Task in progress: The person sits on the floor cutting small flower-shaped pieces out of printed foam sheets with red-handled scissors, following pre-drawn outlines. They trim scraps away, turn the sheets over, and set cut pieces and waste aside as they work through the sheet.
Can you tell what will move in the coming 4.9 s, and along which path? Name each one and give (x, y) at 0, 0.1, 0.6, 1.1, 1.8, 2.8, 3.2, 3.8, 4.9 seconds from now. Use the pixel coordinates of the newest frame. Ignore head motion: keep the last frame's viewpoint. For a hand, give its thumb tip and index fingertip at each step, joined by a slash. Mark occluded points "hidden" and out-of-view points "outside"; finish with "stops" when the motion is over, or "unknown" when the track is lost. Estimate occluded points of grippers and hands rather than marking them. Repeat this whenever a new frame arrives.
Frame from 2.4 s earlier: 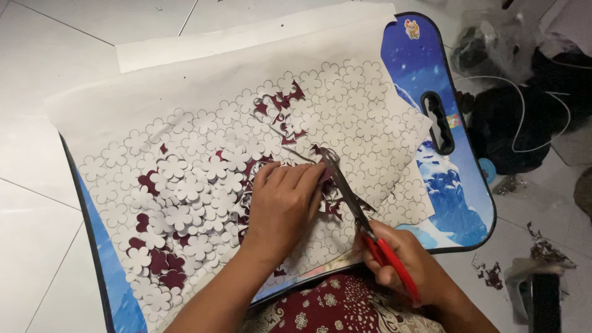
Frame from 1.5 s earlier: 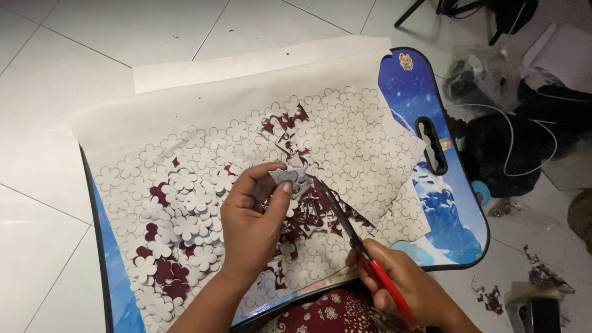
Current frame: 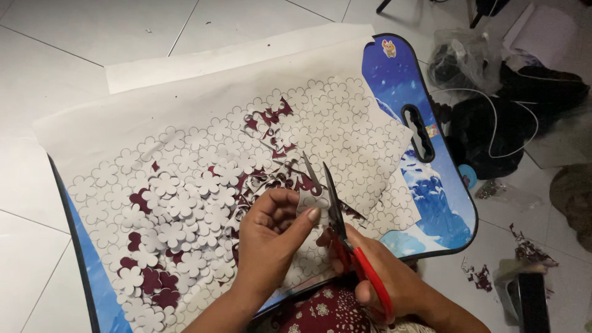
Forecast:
red-handled scissors: (343, 243) (344, 244) (347, 244) (347, 245) (350, 250) (351, 251) stops
left hand: (311, 213)/(304, 202) (312, 214)/(303, 203) (314, 217)/(305, 206) (308, 212)/(301, 199) (323, 225)/(312, 207) (317, 220)/(298, 200) (317, 222)/(300, 193) (313, 221)/(296, 189) (317, 222)/(298, 195)
right hand: (368, 278)/(320, 237) (368, 281)/(320, 238) (381, 281)/(330, 255) (381, 291)/(343, 270) (386, 291)/(331, 258) (382, 286)/(337, 259) (390, 288)/(345, 268) (393, 297)/(356, 270) (387, 302)/(360, 273)

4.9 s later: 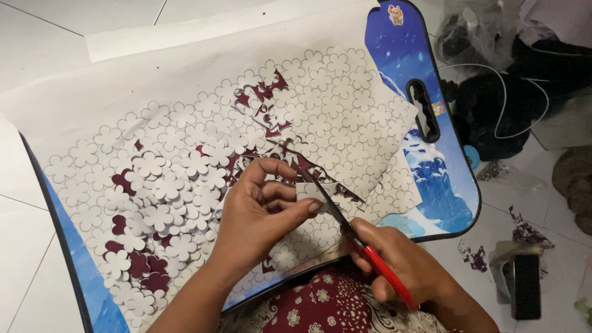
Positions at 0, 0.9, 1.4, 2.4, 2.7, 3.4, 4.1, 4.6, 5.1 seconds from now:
red-handled scissors: (352, 235) (354, 239) (354, 237) (343, 229) (342, 228) (351, 236) (349, 235) (348, 235) (354, 234)
small white foam flower piece: (314, 194) (308, 200) (320, 202) (323, 200) (322, 194) (328, 210) (310, 205) (298, 195) (312, 200)
left hand: (313, 204)/(294, 177) (305, 206)/(280, 185) (314, 209)/(293, 191) (323, 209)/(310, 209) (315, 198)/(310, 189) (322, 211)/(318, 193) (307, 202)/(306, 193) (297, 188)/(287, 170) (320, 210)/(302, 172)
right hand: (384, 287)/(357, 255) (381, 292)/(361, 257) (385, 285)/(339, 244) (378, 275)/(317, 214) (368, 275)/(325, 233) (384, 279)/(332, 240) (385, 277)/(350, 256) (383, 280)/(355, 260) (381, 284)/(341, 241)

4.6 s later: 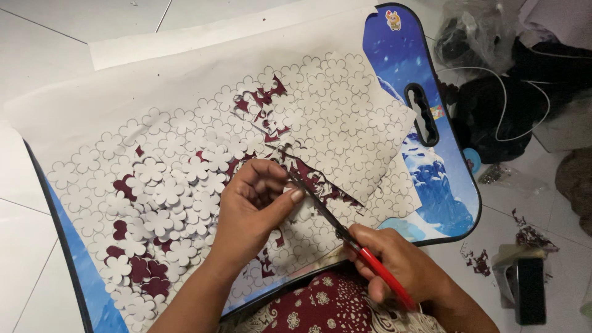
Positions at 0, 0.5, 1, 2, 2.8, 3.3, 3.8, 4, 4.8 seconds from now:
small white foam flower piece: (298, 199) (312, 204) (311, 203) (311, 200) (307, 197) (307, 194) (319, 207) (319, 207) (316, 203)
left hand: (296, 192)/(287, 174) (319, 215)/(301, 176) (316, 214)/(298, 177) (313, 210)/(294, 176) (303, 203)/(281, 166) (305, 201)/(286, 171) (323, 218)/(312, 199) (324, 217)/(315, 212) (321, 215)/(317, 202)
right hand: (382, 284)/(356, 264) (380, 289)/(341, 245) (380, 288)/(358, 254) (381, 294)/(350, 254) (383, 295)/(362, 264) (378, 299)/(364, 257) (389, 287)/(328, 237) (384, 286)/(321, 234) (376, 285)/(320, 219)

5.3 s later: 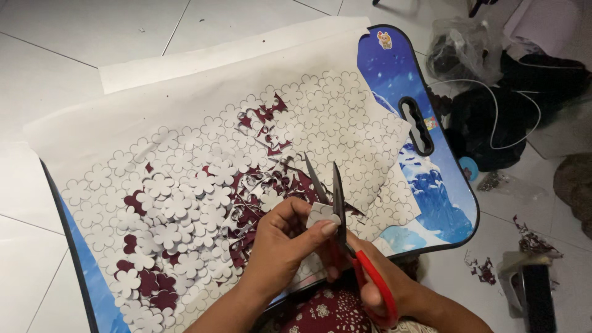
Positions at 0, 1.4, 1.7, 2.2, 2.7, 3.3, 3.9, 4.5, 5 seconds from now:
small white foam flower piece: (322, 217) (311, 210) (297, 202) (296, 196) (312, 203) stops
left hand: (325, 227)/(318, 222) (315, 216)/(305, 217) (304, 206)/(301, 200) (301, 204)/(302, 189) (314, 212)/(319, 199) (316, 215)/(318, 207) (313, 212)/(310, 205) (319, 219)/(308, 193) (315, 216)/(304, 193)
right hand: (384, 286)/(314, 235) (381, 281)/(330, 257) (374, 273)/(335, 259) (377, 284)/(327, 251) (366, 290)/(332, 240) (370, 294)/(333, 242) (378, 293)/(345, 260) (373, 287)/(334, 247) (385, 288)/(342, 258)

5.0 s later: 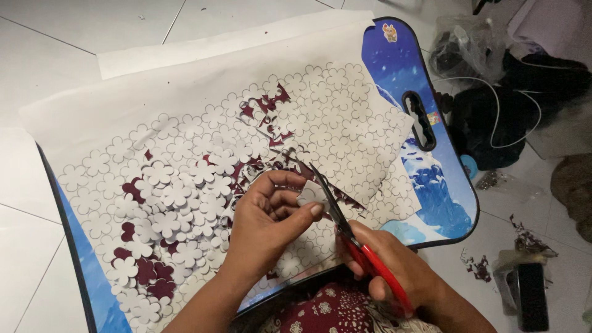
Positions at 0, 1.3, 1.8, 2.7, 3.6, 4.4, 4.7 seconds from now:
small white foam flower piece: (313, 195) (318, 198) (322, 207) (330, 214) (324, 212) (320, 207) (324, 212)
left hand: (316, 209)/(305, 185) (313, 207)/(297, 186) (325, 220)/(315, 197) (327, 217)/(321, 200) (316, 215)/(309, 190) (319, 212)/(304, 186) (324, 218)/(308, 189)
right hand: (385, 280)/(341, 252) (382, 290)/(352, 262) (384, 281)/(327, 236) (381, 284)/(328, 228) (395, 285)/(360, 264) (390, 286)/(343, 254) (385, 286)/(342, 251)

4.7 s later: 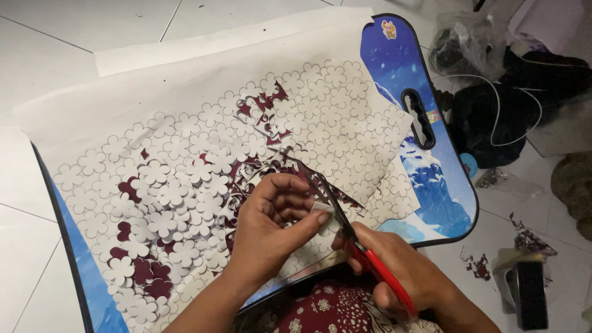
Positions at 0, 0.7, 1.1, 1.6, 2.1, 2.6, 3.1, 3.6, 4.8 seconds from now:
small white foam flower piece: (322, 211) (314, 205) (313, 194) (318, 205) (316, 199) (323, 204) (321, 199) (320, 197) (322, 205)
left hand: (322, 217)/(306, 188) (311, 208)/(297, 181) (313, 205)/(297, 174) (323, 217)/(307, 182) (314, 209)/(298, 170) (323, 214)/(307, 170) (320, 209)/(301, 166) (313, 203)/(291, 160) (327, 216)/(310, 193)
right hand: (383, 285)/(340, 249) (392, 292)/(360, 263) (372, 285)/(344, 254) (378, 286)/(338, 244) (388, 289)/(352, 260) (377, 295)/(341, 239) (389, 292)/(357, 256) (393, 292)/(364, 265) (375, 285)/(318, 223)

